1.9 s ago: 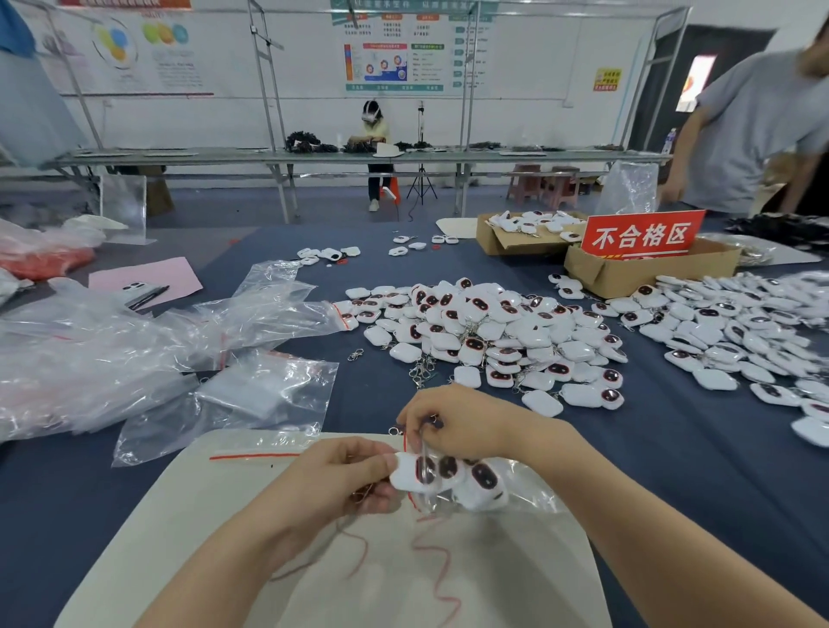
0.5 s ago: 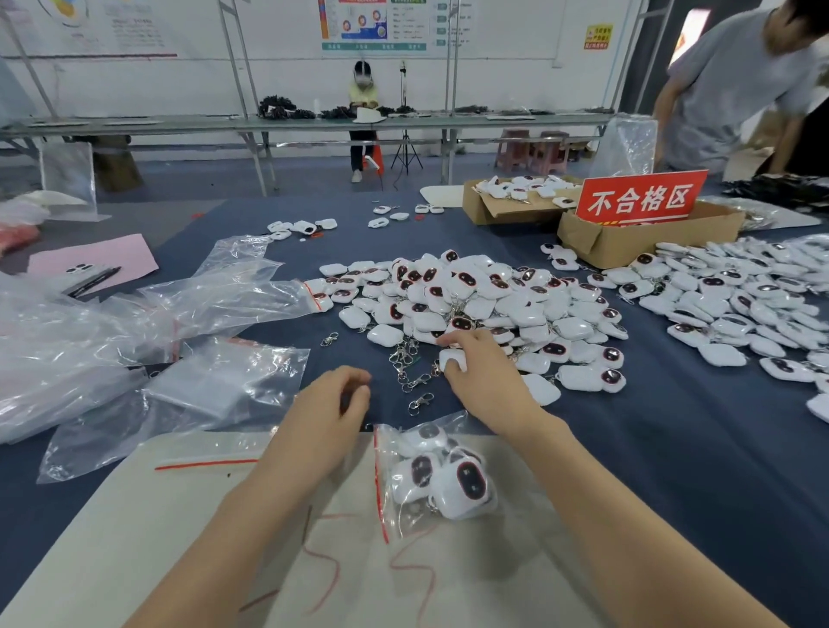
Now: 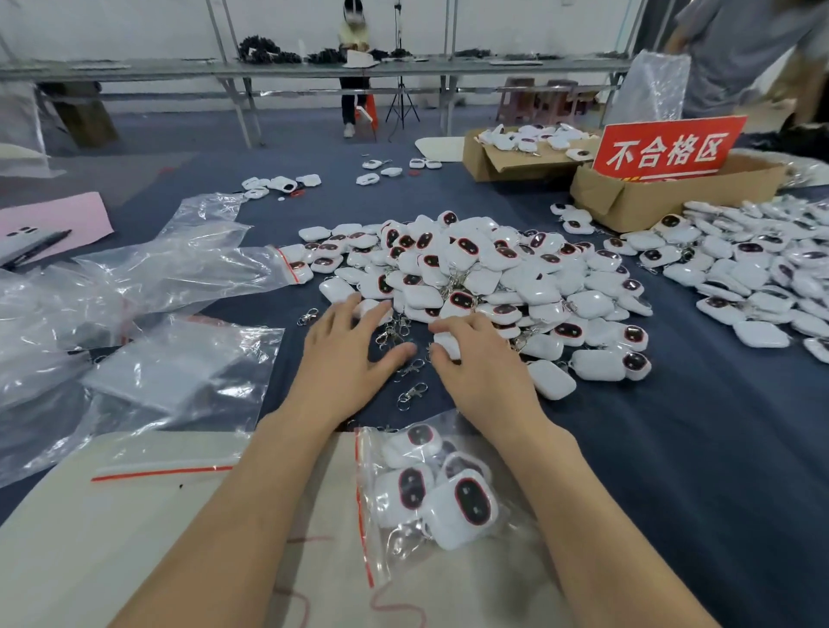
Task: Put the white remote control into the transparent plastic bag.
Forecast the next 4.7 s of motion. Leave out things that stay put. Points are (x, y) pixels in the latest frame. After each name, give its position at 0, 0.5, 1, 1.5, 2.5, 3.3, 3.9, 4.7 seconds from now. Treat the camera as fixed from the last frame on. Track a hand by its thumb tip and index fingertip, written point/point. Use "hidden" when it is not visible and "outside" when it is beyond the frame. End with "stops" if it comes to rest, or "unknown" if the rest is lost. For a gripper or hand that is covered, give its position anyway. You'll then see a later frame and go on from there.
white keychain remote control: (373, 311) (385, 322) (410, 322) (423, 325) (425, 323) (428, 320) (424, 314) (422, 323)
left hand: (408, 343)/(387, 301) (382, 330)/(375, 315) (396, 301)/(412, 325) (414, 318)/(423, 312) (423, 333)/(435, 306) (431, 324)/(430, 300) (423, 327)/(421, 288) (415, 329)/(419, 311)
right hand: (436, 339)/(432, 322) (436, 328)/(427, 319) (421, 329)/(420, 317) (427, 320)/(421, 313) (436, 317)/(426, 319) (439, 319)/(422, 307) (436, 320)/(428, 286) (432, 329)/(425, 299)

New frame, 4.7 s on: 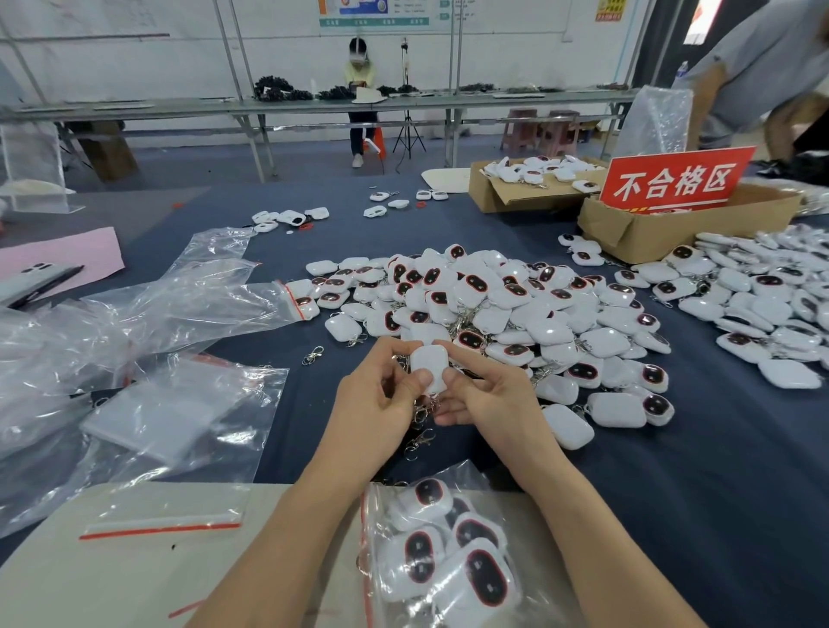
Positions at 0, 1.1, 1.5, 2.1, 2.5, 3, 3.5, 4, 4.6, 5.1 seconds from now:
left hand: (423, 371)/(427, 354) (421, 367)/(423, 370) (448, 378)/(449, 345) (430, 377)/(426, 372) (426, 370)/(430, 369) (424, 366)/(425, 332) (411, 369)/(422, 350) (415, 371)/(425, 361) (430, 363)/(431, 347) (430, 360)/(435, 359)
right hand: (441, 371)/(433, 341) (434, 368)/(431, 358) (449, 358)/(441, 350) (437, 374)/(436, 365) (437, 369)/(435, 367) (430, 379)/(434, 339) (437, 385)/(436, 352) (442, 370)/(439, 359) (438, 364)/(438, 346) (443, 368)/(437, 358)

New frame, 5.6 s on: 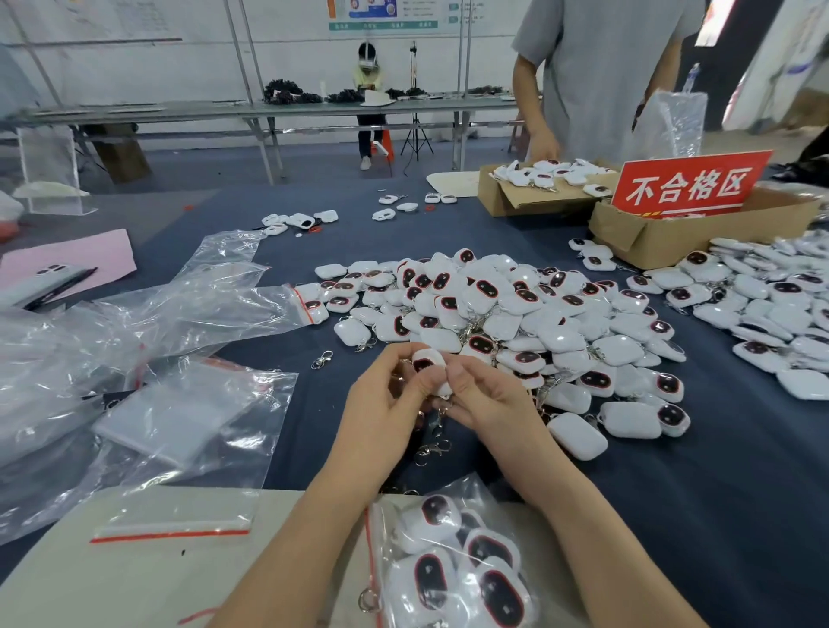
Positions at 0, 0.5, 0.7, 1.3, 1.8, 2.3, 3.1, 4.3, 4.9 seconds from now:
transparent zip bag with red seal: (457, 559) (457, 559) (457, 559) (457, 559) (457, 559) (457, 559) (476, 573) (466, 567) (464, 566)
white keychain remote control: (430, 369) (442, 377) (443, 370) (331, 452) (347, 616) (338, 585) (372, 571) (411, 573) (400, 565)
left hand: (437, 366)/(437, 351) (430, 379)/(437, 375) (434, 370)/(436, 370) (328, 446)/(352, 427) (337, 611)/(356, 585) (321, 591)/(347, 580) (345, 572)/(352, 550) (363, 557)/(371, 574) (359, 566)/(365, 548)
right hand: (447, 363)/(423, 355) (458, 365)/(439, 369) (458, 359)/(442, 366) (444, 368)/(421, 365) (453, 463)/(409, 458) (425, 454)/(386, 467) (381, 497)/(363, 525) (489, 550)/(441, 485) (500, 472)/(454, 457)

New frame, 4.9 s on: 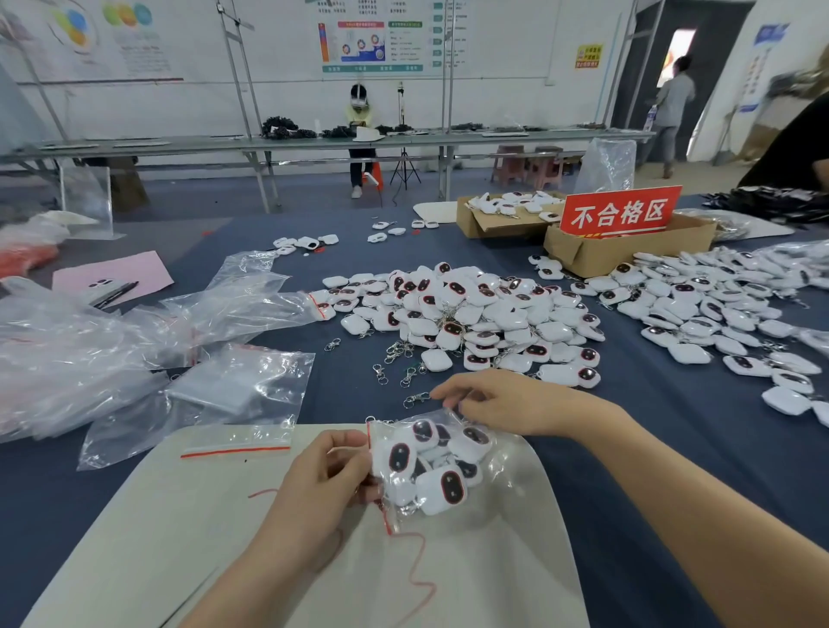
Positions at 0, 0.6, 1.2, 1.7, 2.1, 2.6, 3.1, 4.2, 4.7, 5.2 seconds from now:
white keychain remote control: (394, 457) (394, 449) (426, 448) stops
white keychain remote control: (437, 360) (437, 360) (437, 360) (437, 360) (435, 356) (434, 356) (422, 352) (414, 358) stops
left hand: (367, 460)/(370, 449) (368, 456)/(364, 442) (350, 442)/(372, 414) (373, 379)/(381, 362) (417, 351)/(396, 318) (417, 363)/(414, 345) (420, 366)/(423, 348) (408, 355)/(415, 360) (410, 357)/(413, 365) (413, 360)/(420, 356)
right hand: (460, 401)/(430, 395) (380, 423)/(378, 422) (413, 362)/(397, 363) (453, 354)/(445, 337) (430, 359)/(435, 343) (437, 374)/(436, 338) (430, 361)/(415, 348) (420, 354)/(414, 345) stops

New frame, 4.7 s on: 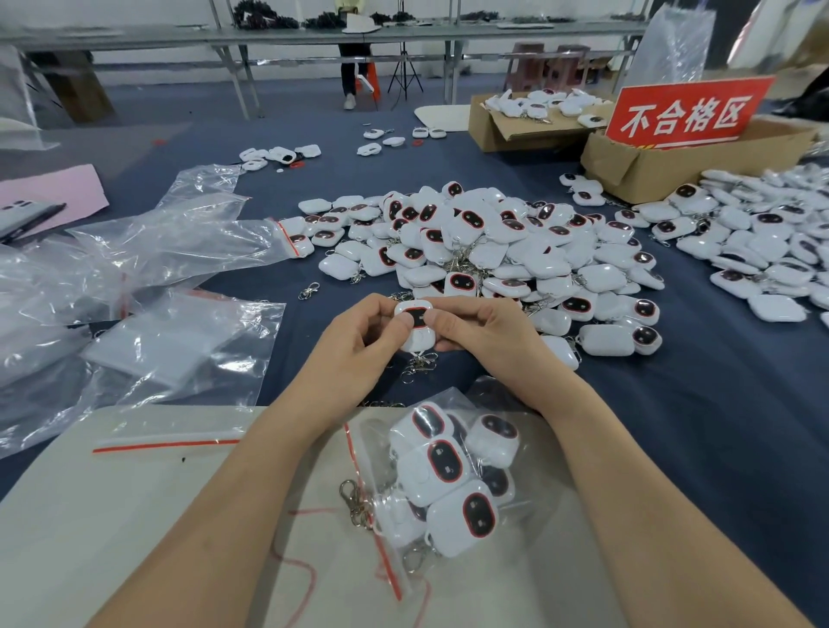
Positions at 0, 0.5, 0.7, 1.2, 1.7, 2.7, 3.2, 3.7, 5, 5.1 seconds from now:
white keychain remote control: (414, 325) (418, 321) (416, 321) (416, 322) (417, 307) (419, 311) (409, 318) (410, 324) (410, 314) (409, 315)
left hand: (410, 313)/(414, 324) (415, 318)/(424, 312) (417, 330)/(422, 313) (417, 330)/(422, 312) (405, 310)/(420, 286) (427, 331)/(420, 280) (406, 323)/(403, 308) (408, 317)/(406, 314) (410, 321)/(419, 284) (406, 321)/(416, 291)
right hand: (423, 312)/(413, 300) (426, 310)/(415, 301) (424, 309)/(415, 298) (425, 309)/(415, 297) (422, 326)/(419, 289) (431, 302)/(410, 279) (411, 322)/(406, 286) (411, 319)/(403, 295) (415, 323)/(406, 284) (414, 323)/(408, 284)

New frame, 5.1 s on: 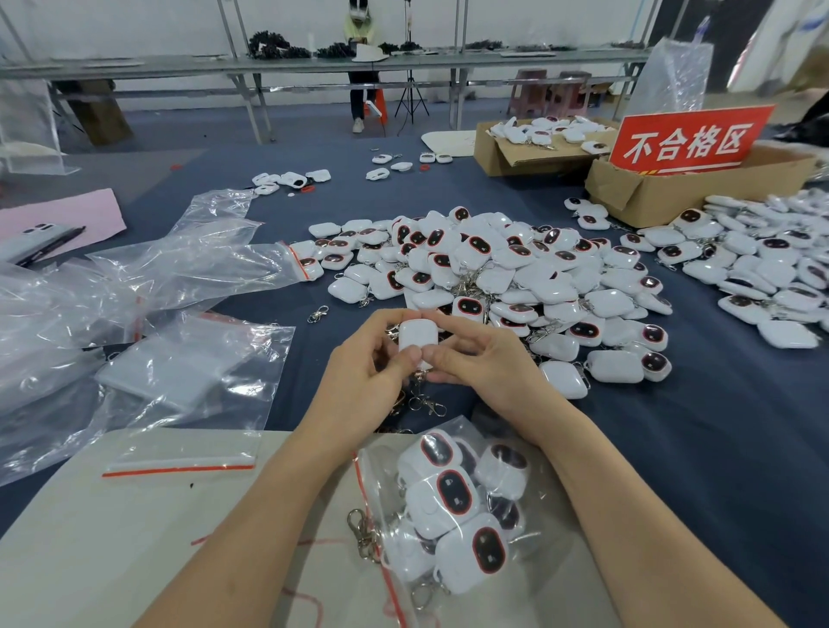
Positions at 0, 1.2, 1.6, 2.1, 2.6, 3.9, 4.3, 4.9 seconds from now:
transparent zip bag with red seal: (448, 519) (448, 519) (444, 538) (455, 531) (468, 507) (446, 502) stops
white keychain remote control: (417, 341) (364, 318) (303, 475) (409, 498) (460, 476) stops
white keychain remote control: (469, 309) (469, 309) (469, 309) (469, 309) (469, 309) (459, 309) (430, 313) (428, 335)
left hand: (415, 346)/(425, 317) (366, 322)/(374, 290) (280, 474)/(288, 448) (367, 517)/(382, 494) (390, 514)/(417, 490) (406, 318)/(398, 312) (419, 324)/(420, 306) (418, 328)/(434, 320)
right hand: (422, 349)/(416, 310) (430, 319)/(406, 299) (385, 443)/(354, 490) (386, 427)/(367, 464) (398, 395)/(355, 416) (457, 324)/(466, 311) (431, 336)/(438, 300) (436, 330)/(425, 317)

